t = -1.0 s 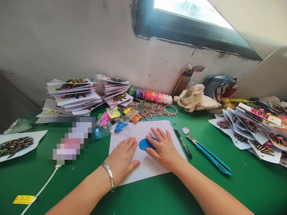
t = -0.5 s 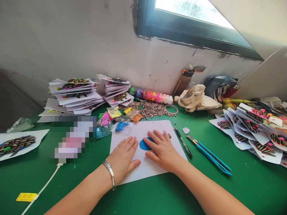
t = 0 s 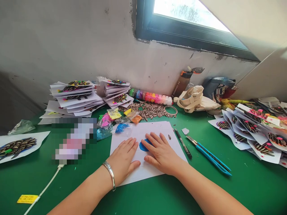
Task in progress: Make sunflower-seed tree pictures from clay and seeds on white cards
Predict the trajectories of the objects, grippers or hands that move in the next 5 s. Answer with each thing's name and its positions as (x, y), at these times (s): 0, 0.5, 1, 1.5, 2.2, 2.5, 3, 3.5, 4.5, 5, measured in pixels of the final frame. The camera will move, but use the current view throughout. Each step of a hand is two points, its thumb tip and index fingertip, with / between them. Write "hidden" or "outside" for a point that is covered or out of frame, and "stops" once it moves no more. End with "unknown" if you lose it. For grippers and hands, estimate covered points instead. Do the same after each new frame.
left hand: (138, 161)/(139, 144) (137, 161)/(138, 144) (138, 160)/(137, 142) (138, 161)/(138, 145) (137, 161)/(137, 144) (137, 159)/(137, 144) (134, 154)/(137, 144) (132, 155)/(136, 146) (133, 149)/(137, 147) (130, 147)/(135, 149)
right hand: (145, 158)/(141, 142) (160, 138)/(155, 133) (153, 136)/(149, 133) (140, 156)/(137, 146) (143, 155)/(139, 147) (144, 154)/(140, 148) (145, 145)/(140, 138) (135, 125)/(133, 123) (125, 116)/(125, 118) (122, 115)/(118, 110)

